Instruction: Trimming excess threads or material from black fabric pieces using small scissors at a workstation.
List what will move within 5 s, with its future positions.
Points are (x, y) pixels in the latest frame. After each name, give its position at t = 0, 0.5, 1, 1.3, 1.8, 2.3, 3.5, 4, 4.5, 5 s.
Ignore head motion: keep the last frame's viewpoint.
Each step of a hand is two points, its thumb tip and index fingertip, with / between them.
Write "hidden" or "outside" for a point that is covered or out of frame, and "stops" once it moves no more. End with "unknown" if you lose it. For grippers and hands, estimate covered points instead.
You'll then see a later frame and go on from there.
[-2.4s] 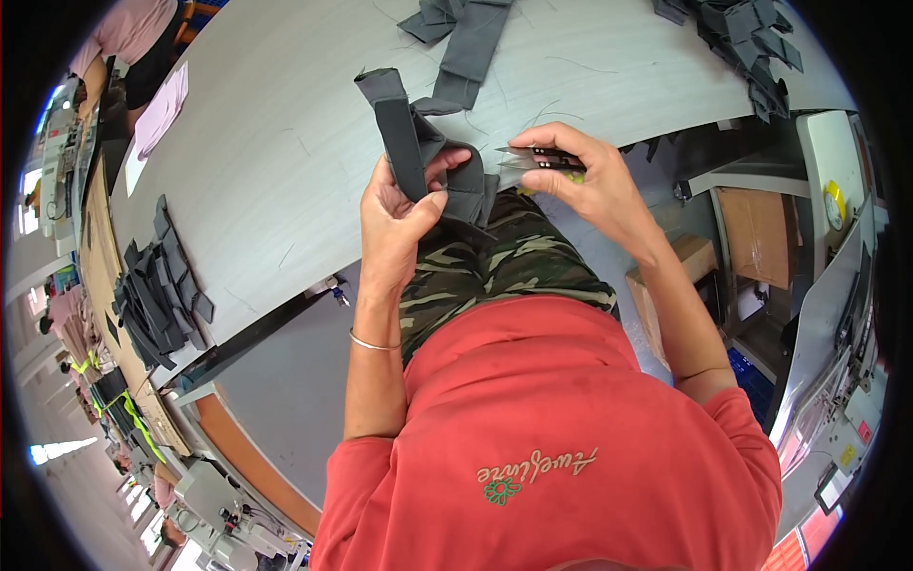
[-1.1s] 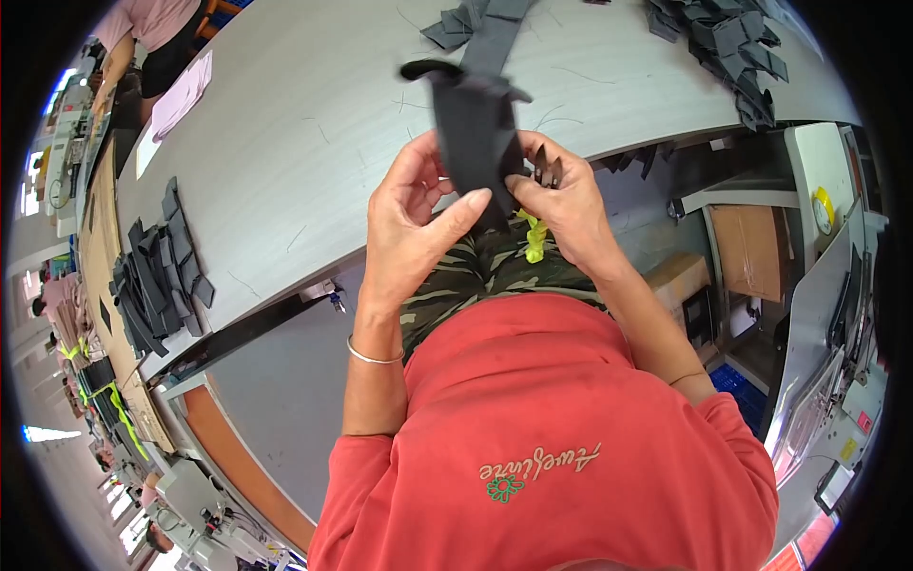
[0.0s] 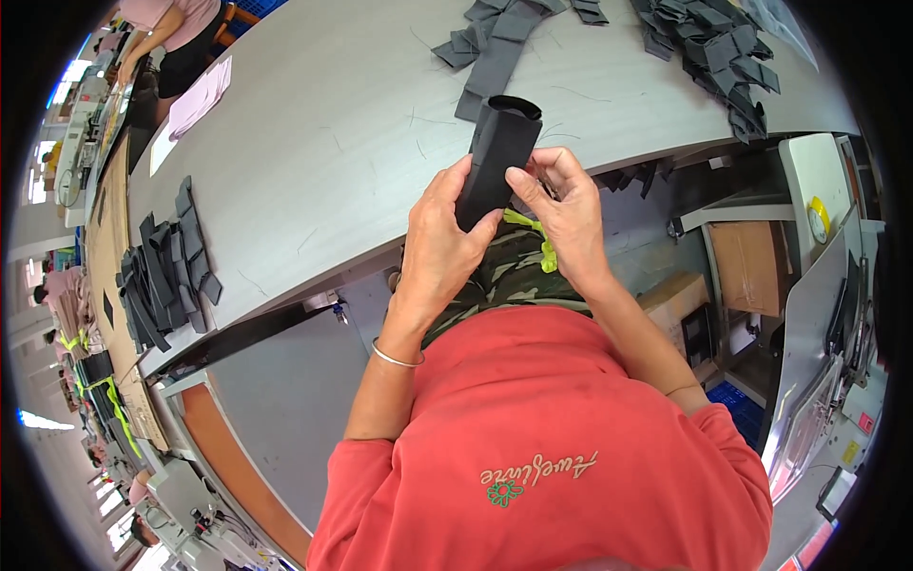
thread snips with yellow ribbon: (549, 186) (590, 162) (592, 165) (528, 236) (525, 199) (507, 184) (511, 190) (512, 202) (515, 210) (504, 237)
black fabric strap: (496, 160) (515, 167) (503, 146) (435, 184) (449, 206) (459, 213) (481, 225) (481, 245) (475, 256) (472, 269)
left hand: (491, 212)/(470, 159) (428, 180)/(429, 159) (437, 189)/(447, 163) (388, 162)/(386, 150) (459, 189)/(389, 140) (476, 198)/(416, 141) (462, 203)/(429, 165) (453, 198)/(450, 178) (448, 199)/(452, 185) (457, 220)/(461, 190)
right hand: (509, 174)/(526, 173) (548, 158)/(561, 153) (550, 155)/(567, 173) (496, 246)/(488, 238) (493, 203)/(484, 170) (479, 183)/(469, 166) (487, 208)/(459, 168) (477, 215)/(457, 190) (470, 222)/(466, 208) (475, 243)/(476, 228)

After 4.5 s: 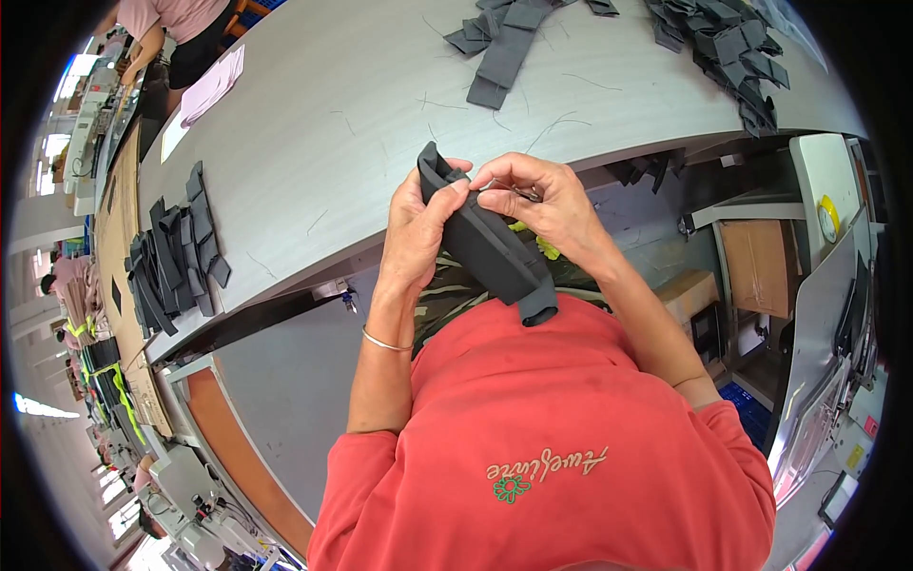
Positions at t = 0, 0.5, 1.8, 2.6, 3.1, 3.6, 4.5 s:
thread snips with yellow ribbon: (525, 193) (514, 220) (493, 218) (504, 233) (506, 229) (548, 105) (570, 135)
black fabric strap: (485, 238) (483, 250) (463, 255) (475, 327) (435, 298) (137, 244) (158, 258)
left hand: (458, 180)/(462, 169) (467, 201)/(472, 173) (460, 203)/(465, 174) (434, 239)/(440, 188) (442, 231)/(434, 184) (162, 266)/(177, 246) (193, 204)/(173, 205)
right hand: (480, 204)/(476, 190) (485, 225)/(486, 209) (505, 221)/(501, 207) (484, 245)/(463, 209) (490, 233)/(470, 212) (527, 110)/(515, 97) (578, 138)/(557, 118)

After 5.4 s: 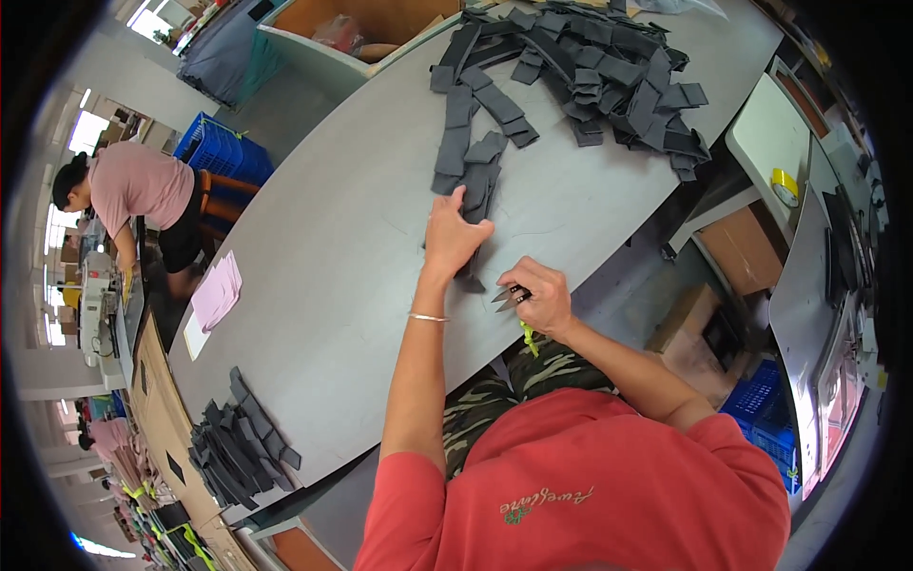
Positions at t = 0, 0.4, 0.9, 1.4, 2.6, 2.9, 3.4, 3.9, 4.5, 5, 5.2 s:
thread snips with yellow ribbon: (516, 295) (525, 286) (487, 231) (460, 211) (453, 279) (459, 270) (456, 273) (458, 275) (460, 256) (453, 329) (449, 336)
black fabric strap: (471, 228) (432, 274) (426, 297) (433, 307) (426, 321) (427, 328) (427, 328) (431, 323) (445, 325) (410, 322) (410, 326)
black fabric strap: (455, 138) (457, 157) (446, 183) stops
black fabric strap: (482, 171) (483, 217) (501, 201) stops
left hand: (478, 221)/(463, 196) (418, 277)/(432, 255) (392, 275)/(434, 272) (406, 282)/(444, 280) (400, 297)/(434, 292) (398, 304)/(434, 298) (402, 304)/(436, 296) (409, 304)/(444, 297) (414, 306)/(450, 302) (386, 302)/(413, 290) (386, 303)/(415, 292)
right hand: (516, 288)/(506, 282) (521, 282)/(507, 275) (482, 240)/(476, 221) (452, 216)/(443, 210) (461, 281)/(448, 269) (461, 274)/(453, 261) (462, 275)/(450, 264) (457, 276)/(453, 268) (455, 264)/(454, 255) (455, 336)/(448, 323) (450, 342)/(445, 331)

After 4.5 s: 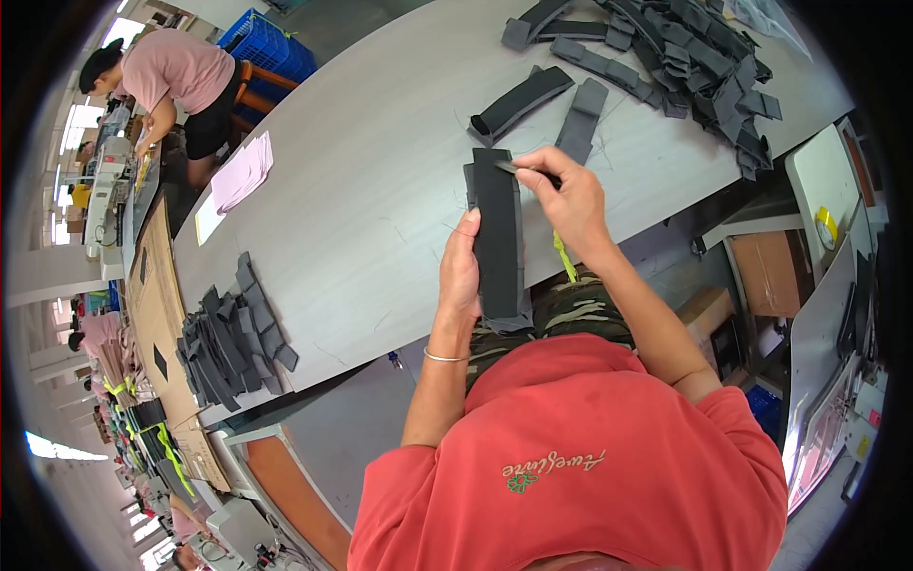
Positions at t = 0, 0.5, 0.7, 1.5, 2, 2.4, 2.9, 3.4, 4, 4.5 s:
thread snips with yellow ribbon: (525, 171) (503, 244) (497, 250) (520, 237) (519, 239) (514, 238) (525, 217) (557, 227) (530, 233) (528, 220)
black fabric strap: (498, 236) (465, 222) (466, 225) (460, 225) (461, 226) (458, 226) (458, 221) (441, 216) (455, 207) (463, 182)
left hand: (463, 213)/(500, 218) (434, 202)/(465, 195) (434, 202)/(468, 198) (426, 202)/(460, 195) (428, 203)/(463, 196) (426, 203)/(458, 197) (424, 196)/(461, 192) (401, 199)/(431, 187) (441, 205)/(463, 194) (486, 220)/(480, 201)
right hand: (519, 178)/(517, 170) (503, 251)/(499, 236) (496, 256)/(494, 243) (520, 241)/(517, 227) (519, 243)/(515, 229) (518, 245)/(512, 228) (513, 228)/(516, 212) (528, 234)/(533, 239) (495, 245)/(499, 241) (498, 233)/(505, 222)

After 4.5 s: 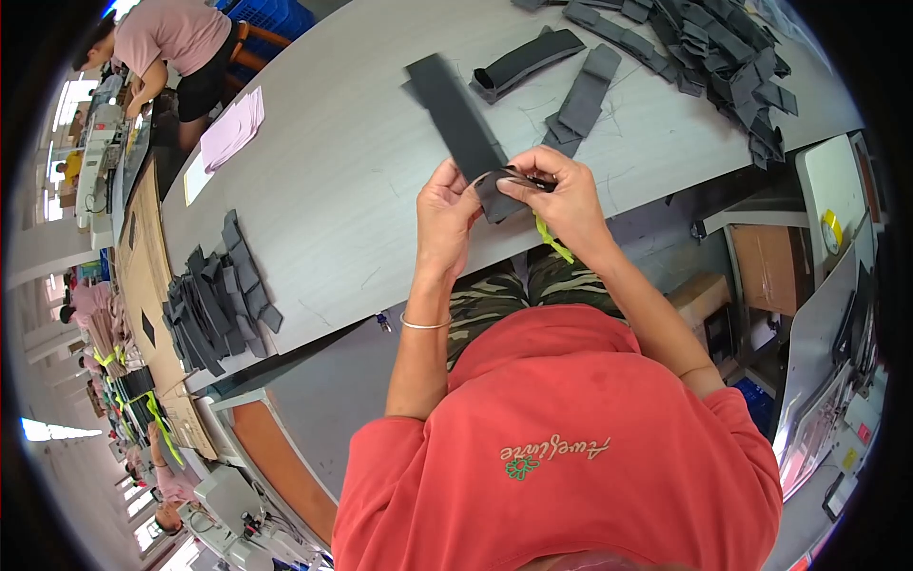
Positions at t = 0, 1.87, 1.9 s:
black fabric strap: (464, 136) (431, 146) (431, 146)
left hand: (486, 176)/(481, 157) (467, 169)/(452, 148) (468, 170)/(452, 149)
right hand: (498, 191)/(506, 180) (529, 186)/(529, 173) (529, 187)/(529, 172)

